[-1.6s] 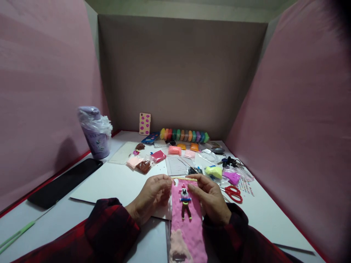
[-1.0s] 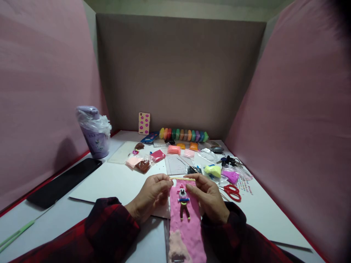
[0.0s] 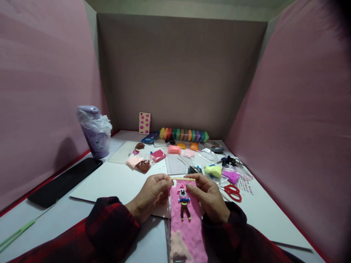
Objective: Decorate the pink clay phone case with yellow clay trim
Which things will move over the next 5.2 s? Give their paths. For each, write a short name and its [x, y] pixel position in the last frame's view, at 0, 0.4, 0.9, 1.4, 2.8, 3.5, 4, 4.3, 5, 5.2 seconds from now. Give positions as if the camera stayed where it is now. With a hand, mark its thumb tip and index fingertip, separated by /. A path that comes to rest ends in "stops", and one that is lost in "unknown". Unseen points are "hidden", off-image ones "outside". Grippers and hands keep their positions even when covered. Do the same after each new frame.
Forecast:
pink clay phone case: [186, 221] [186, 220] [186, 220] [186, 220] [186, 200] [187, 197] [185, 198] stops
left hand: [175, 183]/[172, 184] [173, 181]/[172, 184] [174, 181]/[172, 184] [174, 181]/[171, 185] [167, 175]/[172, 174] [164, 171]/[166, 171] [162, 171]/[164, 167] [160, 170]/[161, 166] [165, 173]/[164, 166] [165, 172]/[166, 166]
right hand: [189, 185]/[186, 178] [189, 185]/[187, 178] [188, 185]/[187, 178] [189, 185]/[187, 178] [194, 174]/[195, 179] [195, 173]/[195, 179] [192, 173]/[188, 171] [192, 172]/[189, 171] [193, 174]/[189, 172] [193, 175]/[189, 172]

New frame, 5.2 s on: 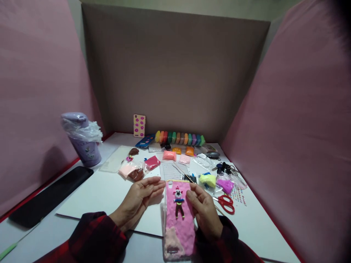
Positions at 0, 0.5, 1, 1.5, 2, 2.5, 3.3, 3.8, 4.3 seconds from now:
left hand: [159, 186]/[160, 179] [156, 197]/[162, 182] [158, 197]/[163, 182] [169, 191]/[169, 196] [164, 192]/[164, 188] [158, 187]/[161, 189] [159, 191]/[165, 187] [162, 194]/[165, 187] [165, 183]/[164, 188]
right hand: [187, 191]/[183, 186] [187, 191]/[183, 186] [186, 191]/[182, 186] [186, 192]/[182, 188] [185, 192]/[184, 193] stops

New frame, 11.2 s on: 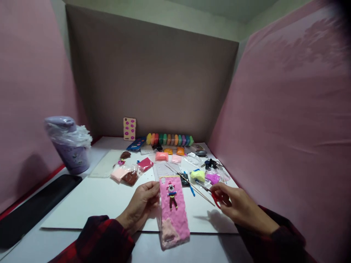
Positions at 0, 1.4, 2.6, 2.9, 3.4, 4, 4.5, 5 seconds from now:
pink clay phone case: [173, 210] [174, 215] [173, 218] [173, 219] stops
red-handled scissors: [214, 194] [179, 183] stops
right hand: [222, 202]/[211, 195] [185, 189]/[179, 185] [187, 185]/[182, 185] stops

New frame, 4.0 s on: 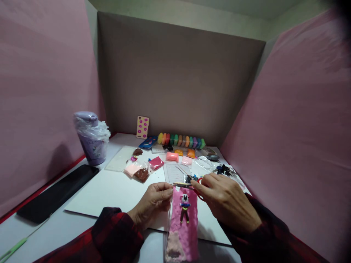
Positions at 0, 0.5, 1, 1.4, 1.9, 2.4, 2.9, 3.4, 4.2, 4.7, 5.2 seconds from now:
red-handled scissors: [192, 186] [192, 185] [192, 186] [192, 186] [192, 186] [202, 182] [230, 202] [225, 204] [229, 207] stops
left hand: [176, 190]/[173, 194] [175, 189]/[173, 194] [175, 190]/[171, 194] [174, 190]/[171, 194] [174, 190]/[170, 195] [174, 188]/[170, 193] [174, 187]/[173, 191] [173, 187]/[173, 192] [174, 184]/[172, 188] [173, 182]/[169, 191] unknown
right hand: [201, 188]/[195, 187] [201, 188]/[195, 187] [202, 187]/[194, 186] [203, 188]/[192, 184] [202, 186]/[192, 183] [211, 185]/[203, 181] [237, 203]/[232, 208] [226, 198]/[220, 198] [193, 189]/[192, 196] stops

